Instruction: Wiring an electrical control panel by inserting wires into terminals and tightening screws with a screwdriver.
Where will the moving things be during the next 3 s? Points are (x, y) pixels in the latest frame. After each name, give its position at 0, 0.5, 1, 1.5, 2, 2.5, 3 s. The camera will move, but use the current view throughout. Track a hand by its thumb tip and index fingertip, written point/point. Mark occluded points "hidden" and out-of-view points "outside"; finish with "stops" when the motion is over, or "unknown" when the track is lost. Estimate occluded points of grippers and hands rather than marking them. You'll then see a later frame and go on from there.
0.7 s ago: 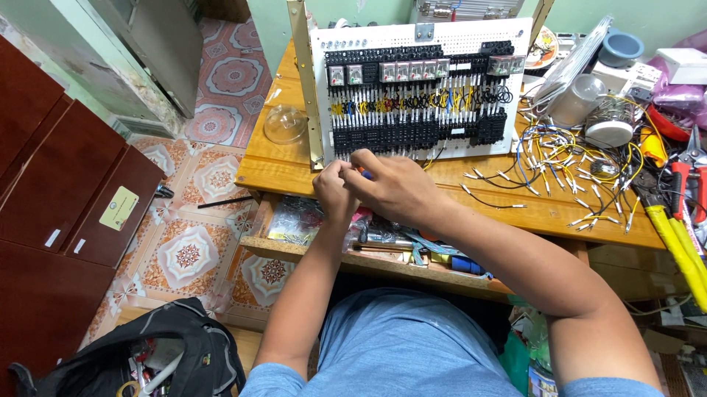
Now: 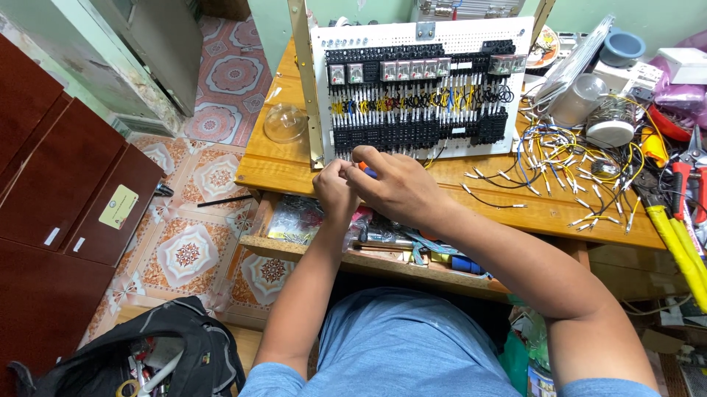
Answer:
orange and blue screwdriver: (366, 169) (374, 164) (379, 155) (391, 149) (390, 153) (384, 158) (376, 159)
right hand: (357, 181)/(353, 176) (361, 173)/(358, 170) (381, 158)/(377, 156) (393, 150)/(393, 150) (391, 155)/(391, 154) (386, 163)/(383, 162) (378, 165)/(381, 163)

